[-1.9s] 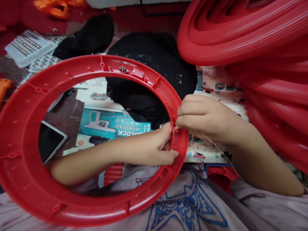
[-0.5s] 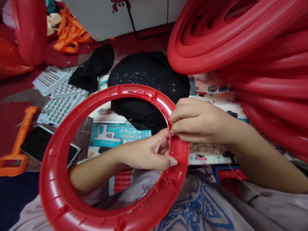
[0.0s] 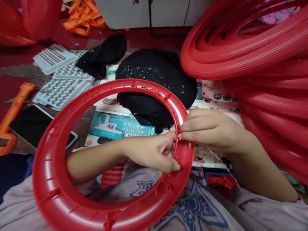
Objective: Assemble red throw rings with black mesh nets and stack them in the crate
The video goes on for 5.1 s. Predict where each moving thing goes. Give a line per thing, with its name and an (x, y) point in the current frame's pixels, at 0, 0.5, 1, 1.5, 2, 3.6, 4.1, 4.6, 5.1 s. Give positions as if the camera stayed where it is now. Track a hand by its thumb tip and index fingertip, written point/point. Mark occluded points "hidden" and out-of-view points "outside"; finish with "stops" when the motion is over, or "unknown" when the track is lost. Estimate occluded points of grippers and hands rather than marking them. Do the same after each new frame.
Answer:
red plastic ring: (113, 156) (112, 154) (109, 146) (114, 143) (115, 139) (122, 143) (115, 145) (115, 140) (112, 143)
left hand: (180, 174)/(186, 156) (181, 169)/(185, 150) (175, 170)/(184, 152) (182, 174)/(191, 150) (188, 151)/(186, 135) (193, 148)/(189, 133) (181, 137)/(177, 119) (180, 151)/(181, 129) (184, 139)/(181, 119)
right hand: (185, 141)/(182, 143) (183, 133)/(181, 134) (178, 123)/(179, 123) (181, 125)/(182, 125) (182, 122)/(181, 127) (182, 120)/(182, 124) (178, 122)/(176, 127) (176, 124)/(174, 125) (179, 121)/(176, 125)

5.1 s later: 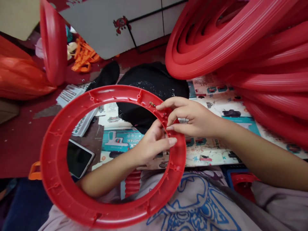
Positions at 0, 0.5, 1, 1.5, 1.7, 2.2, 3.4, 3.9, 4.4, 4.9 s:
red plastic ring: (113, 156) (111, 156) (114, 154) (117, 157) (115, 159) (116, 157) (95, 154) (102, 168) (65, 176) (44, 188)
left hand: (178, 141)/(175, 122) (176, 148)/(174, 125) (180, 158)/(182, 133) (178, 135)/(173, 125) (174, 131)/(170, 124) (182, 143)/(177, 130) (168, 129)/(165, 117) (168, 124)/(164, 115) (80, 95)/(88, 100) (107, 98)/(103, 94)
right hand: (172, 124)/(169, 129) (169, 125)/(166, 127) (169, 124)/(167, 128) (171, 124)/(168, 127) (172, 127)/(170, 131) (168, 129)/(166, 134) (175, 130)/(162, 122) (168, 133)/(168, 131) (161, 114)/(158, 114) (162, 113)/(164, 110)

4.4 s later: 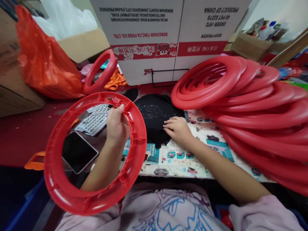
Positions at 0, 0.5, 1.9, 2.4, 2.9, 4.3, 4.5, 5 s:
red plastic ring: (95, 153) (89, 154) (137, 161) (174, 152) (180, 157) (171, 151) stops
black mesh net with white logo: (158, 117) (159, 118) hidden hidden (188, 106) (166, 122) (164, 124) (198, 86)
black mesh net: hidden hidden hidden hidden (184, 111) (163, 127) (161, 129) (121, 103)
left hand: (126, 105)/(126, 108) (141, 110)/(139, 107) (194, 136)/(189, 133) (231, 139)/(222, 136) (206, 146)/(210, 147) (150, 157)/(144, 146) (153, 146)/(147, 138) (92, 91)/(93, 93)

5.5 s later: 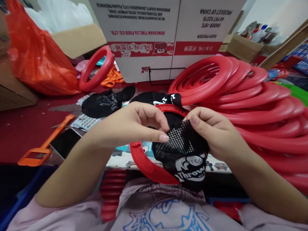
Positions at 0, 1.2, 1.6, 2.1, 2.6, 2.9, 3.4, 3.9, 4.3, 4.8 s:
red plastic ring: (166, 144) (169, 151) (169, 150) (168, 148) (166, 146) (167, 149) (166, 153) (166, 153) (164, 158) (163, 160)
black mesh net with white logo: (183, 153) (167, 136) (167, 137) (166, 134) (165, 130) (166, 134) (166, 137) (166, 135) (164, 136) (164, 137)
left hand: (169, 145)/(165, 136) (155, 111)/(153, 114) (154, 111)/(152, 114) (154, 111)/(154, 113) (156, 112)/(158, 111) (158, 115)/(162, 112) (157, 115)/(160, 112) (158, 117)/(158, 116) (159, 116)/(159, 120) (159, 117)/(157, 119)
right hand: (187, 116)/(188, 128) (165, 117)/(158, 115) (164, 116)/(158, 114) (168, 112)/(164, 113) (168, 111)/(164, 112) (169, 112)/(165, 113) (168, 114)/(164, 113) (167, 119)/(165, 119) (167, 121)/(162, 120) (167, 121)/(162, 121)

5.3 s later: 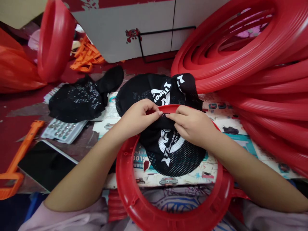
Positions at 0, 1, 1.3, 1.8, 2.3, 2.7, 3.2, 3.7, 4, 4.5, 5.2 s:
red plastic ring: (175, 171) (180, 167) (180, 167) (177, 170) (175, 169) (174, 168) (174, 169) (174, 169) (174, 168) (172, 164) (172, 167)
black mesh net with white logo: (173, 144) (177, 143) (178, 143) (173, 143) (169, 143) (168, 144) (168, 144) (168, 143) (168, 143) (164, 142) (160, 144)
left hand: (162, 112)/(159, 115) (163, 118)/(175, 114) (164, 120)/(176, 114) (157, 120)/(167, 116) (163, 121)/(168, 116) (164, 124)/(171, 123) (165, 122)/(174, 117) (163, 122)/(173, 117) (161, 122)/(173, 116) (156, 116)/(159, 107) (163, 115)/(165, 115)
right hand: (175, 120)/(166, 118) (187, 118)/(180, 118) (187, 118)/(179, 116) (184, 122)/(178, 120) (185, 120)/(178, 122) (184, 122)/(178, 123) (185, 120)/(178, 118) (184, 120)/(178, 118) (183, 120)/(181, 120) (183, 131)/(182, 132) (178, 122)/(173, 121)

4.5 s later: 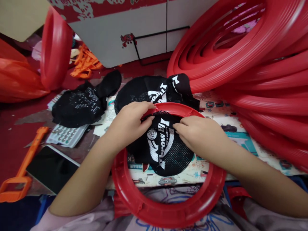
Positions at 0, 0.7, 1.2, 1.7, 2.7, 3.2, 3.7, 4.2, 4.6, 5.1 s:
black mesh net with white logo: (161, 142) (158, 144) (158, 144) (158, 143) (161, 144) (160, 144) (160, 144) (158, 144) (157, 151) (157, 151)
left hand: (153, 117)/(156, 108) (159, 116)/(162, 116) (159, 113)/(159, 116) (159, 112)/(157, 116) (162, 119)/(173, 115) (161, 120)/(171, 115) (160, 119)/(170, 111) (152, 117)/(155, 103) (159, 114)/(162, 110) (160, 115)/(160, 119)
right hand: (181, 131)/(180, 132) (174, 122)/(169, 121) (173, 119)/(168, 119) (173, 119)/(170, 117) (181, 117)/(178, 118) (181, 116)/(178, 117) (180, 119)/(178, 118) (179, 124)/(175, 123) (176, 124)/(168, 123) (174, 122)/(169, 121)

